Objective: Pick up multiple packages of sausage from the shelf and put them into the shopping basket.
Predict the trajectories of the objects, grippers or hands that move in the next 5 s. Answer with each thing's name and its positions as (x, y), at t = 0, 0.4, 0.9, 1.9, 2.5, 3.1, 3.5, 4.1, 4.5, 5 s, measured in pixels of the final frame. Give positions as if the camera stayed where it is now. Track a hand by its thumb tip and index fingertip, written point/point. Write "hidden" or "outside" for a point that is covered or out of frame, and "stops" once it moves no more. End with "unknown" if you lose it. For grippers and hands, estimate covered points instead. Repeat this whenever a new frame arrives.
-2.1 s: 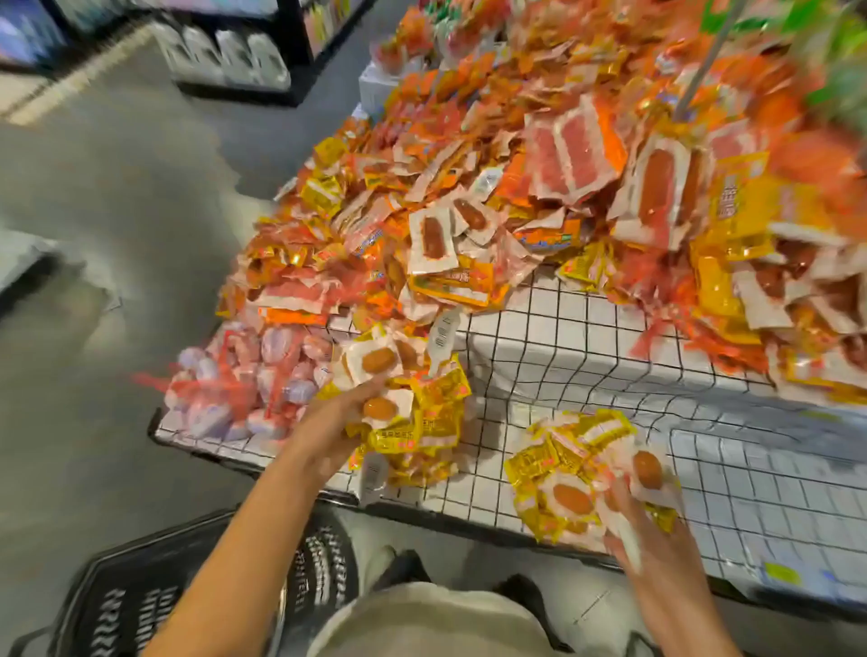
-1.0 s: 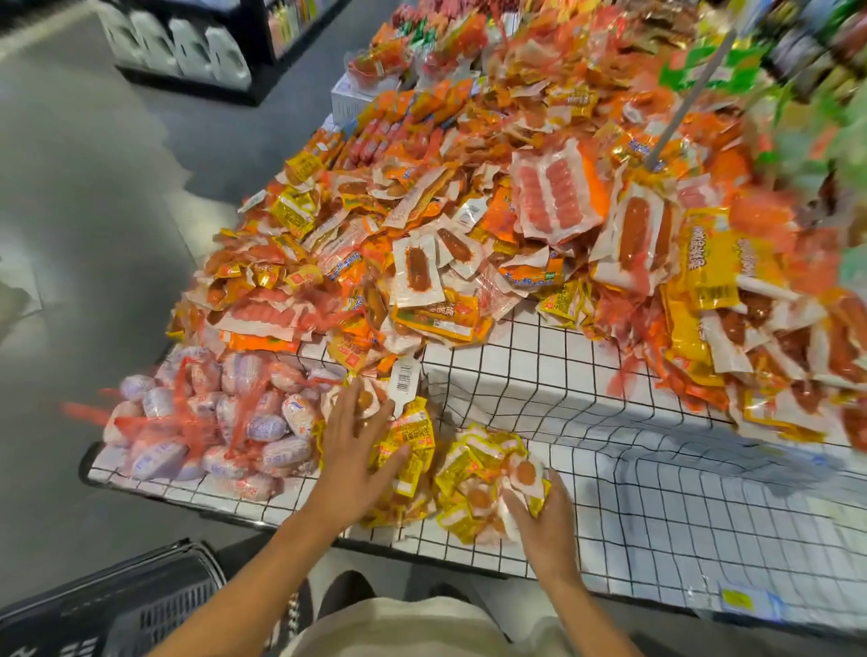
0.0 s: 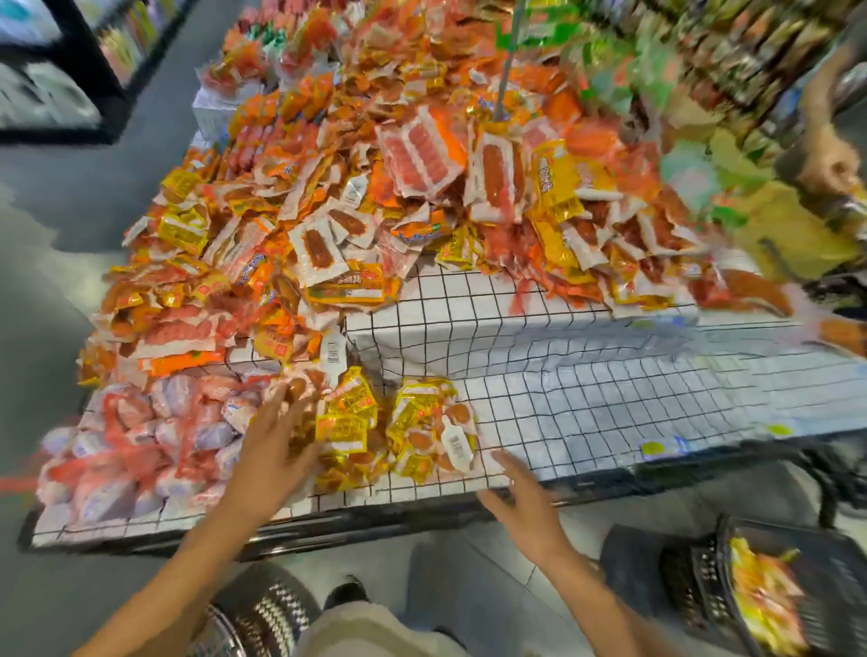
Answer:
net bag of yellow sausage packets: hidden hidden hidden (755, 611) (755, 611) (732, 614) (734, 611) (800, 620) (810, 609) (769, 570)
left hand: (331, 437)/(312, 393) (465, 527)/(436, 486) (692, 586)/(690, 544) (853, 578)/(851, 563) (799, 598)/(796, 586) (742, 593)/(741, 587) (750, 585)/(741, 586) (778, 592)/(770, 584) (824, 595)/(812, 607) (779, 577)/(778, 562)
right hand: (481, 494)/(490, 458) (595, 566)/(596, 518) outside/(810, 638) outside outside (737, 609)/(757, 640) (735, 599)/(740, 621) (810, 628)/(815, 627) (818, 618)/(819, 612) (795, 618)/(799, 626)

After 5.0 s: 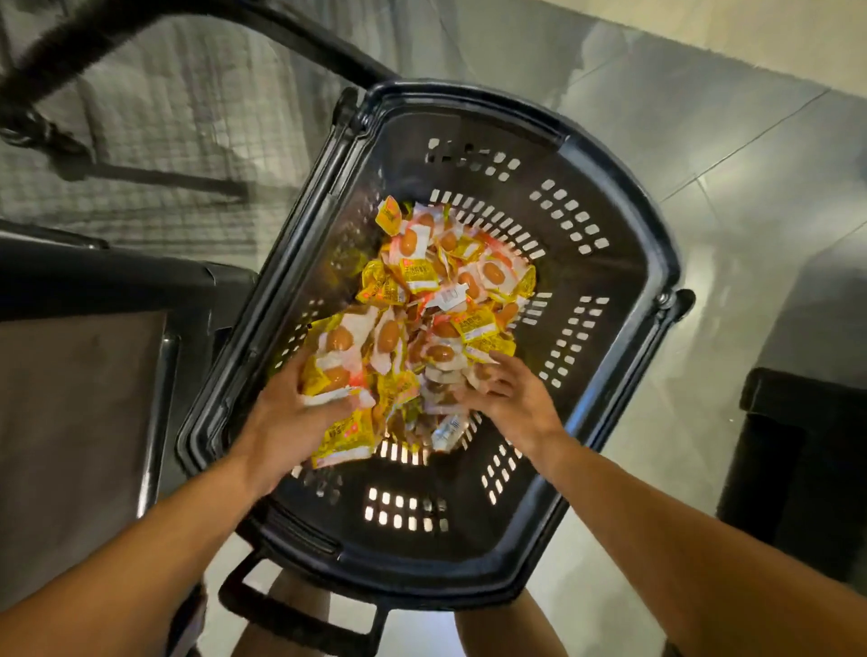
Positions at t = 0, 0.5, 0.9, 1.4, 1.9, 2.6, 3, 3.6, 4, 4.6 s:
net bag of yellow sausage packets: (356, 382) (361, 370) (363, 369) (337, 401) hidden hidden hidden hidden hidden hidden
net bag of yellow sausage packets: (463, 359) (454, 366) (451, 363) (465, 410) outside hidden hidden hidden hidden hidden
left hand: (366, 401)/(349, 350) (354, 377)/(346, 334) (357, 376)/(346, 336) (348, 410)/(324, 355) unknown
right hand: (454, 396)/(478, 356) (430, 327)/(469, 334) (432, 341)/(457, 344) (494, 401)/(503, 372) unknown

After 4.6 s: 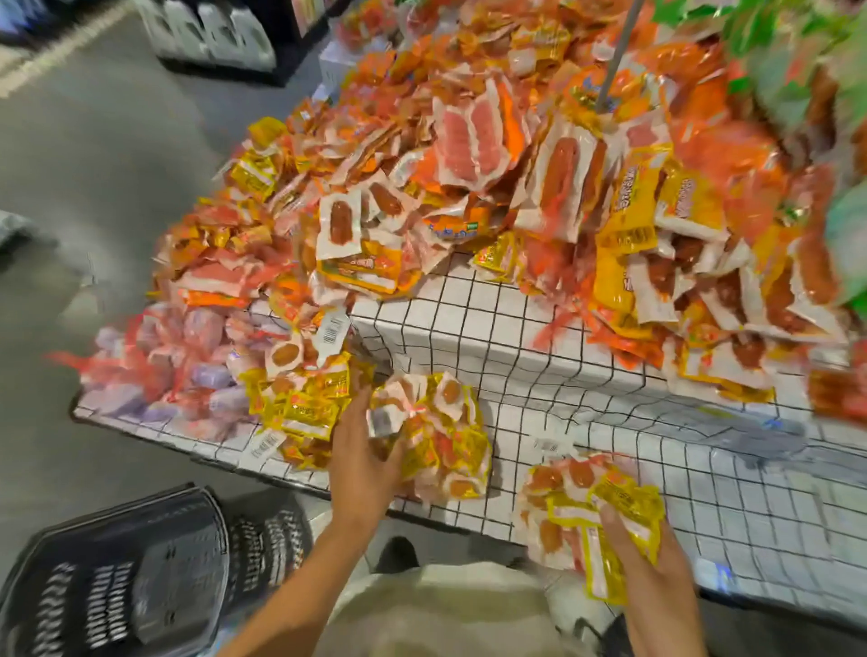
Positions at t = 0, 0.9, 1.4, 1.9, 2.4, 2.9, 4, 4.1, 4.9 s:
net bag of yellow sausage packets: (592, 522) (439, 417) (432, 421) (405, 391) stops
left hand: (405, 436)/(372, 385) (411, 462)/(416, 416) (408, 461)/(419, 416) (448, 576)/(452, 523) outside outside outside outside outside
right hand: (603, 510)/(621, 480) (444, 434)/(458, 402) (444, 472)/(462, 434) outside/(569, 603) outside outside outside outside outside

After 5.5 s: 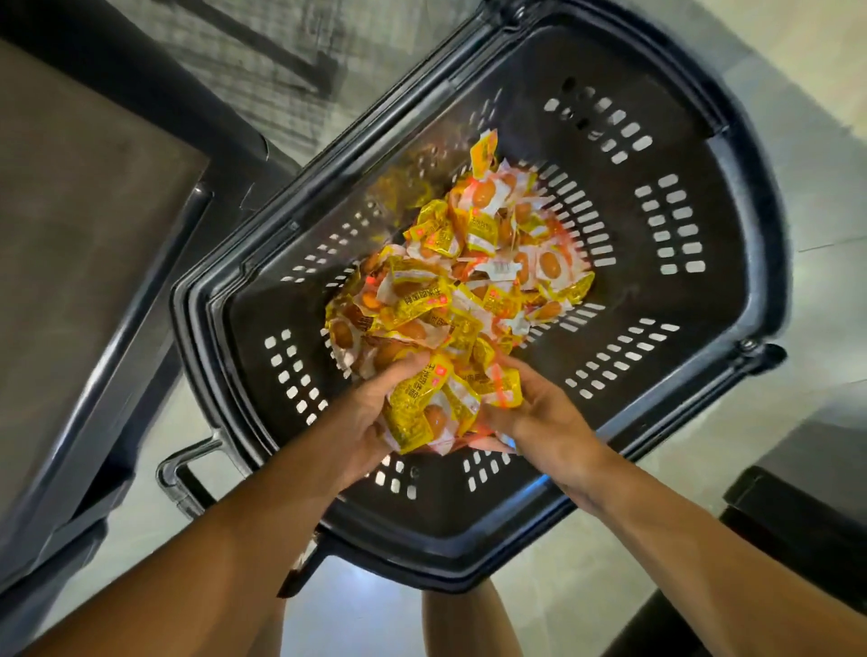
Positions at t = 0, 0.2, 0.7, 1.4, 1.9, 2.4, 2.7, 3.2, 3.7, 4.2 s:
net bag of yellow sausage packets: (440, 386) (415, 370) (402, 340) (402, 353) (313, 403) hidden hidden hidden hidden hidden
net bag of yellow sausage packets: (494, 203) (494, 203) (497, 204) (543, 248) (623, 364) hidden hidden hidden hidden hidden
left hand: (434, 359)/(439, 349) (416, 378)/(417, 345) (404, 340)/(387, 311) (401, 365)/(394, 331) (259, 543)/(270, 395) unknown
right hand: (466, 411)/(469, 360) (466, 402)/(465, 364) (450, 209)/(502, 188) (542, 273)/(548, 256) (718, 508)/(664, 390) unknown

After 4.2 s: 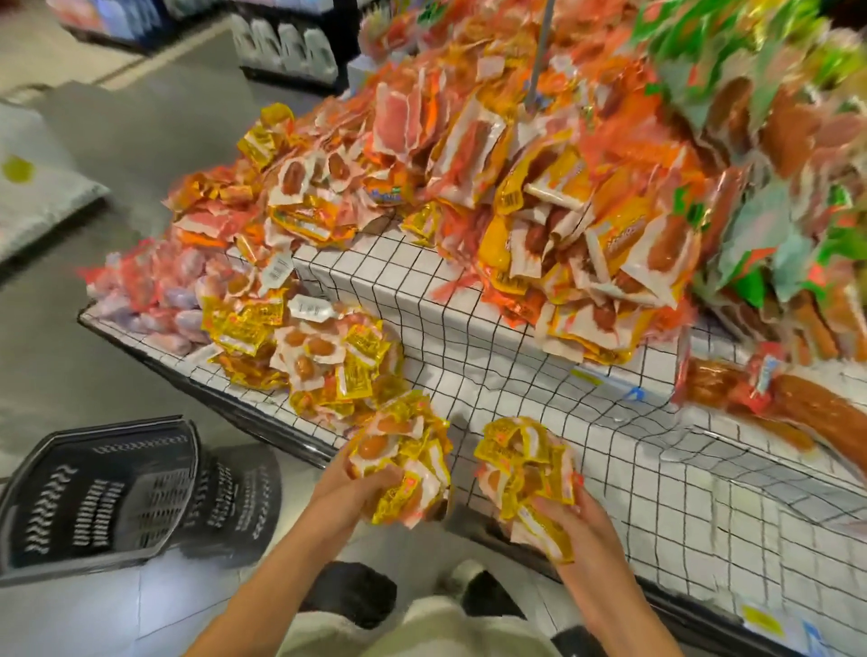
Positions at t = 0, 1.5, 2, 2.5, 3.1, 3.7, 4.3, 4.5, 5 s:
net bag of yellow sausage packets: (528, 481) (429, 389) (419, 384) (433, 428) hidden hidden hidden hidden hidden
left hand: (403, 475)/(390, 436) (418, 409)/(434, 363) (387, 416)/(410, 382) (417, 600)/(447, 558) outside outside outside outside outside
right hand: (530, 504)/(533, 470) (448, 403)/(463, 383) (462, 475)/(487, 453) outside/(509, 654) outside outside outside outside outside

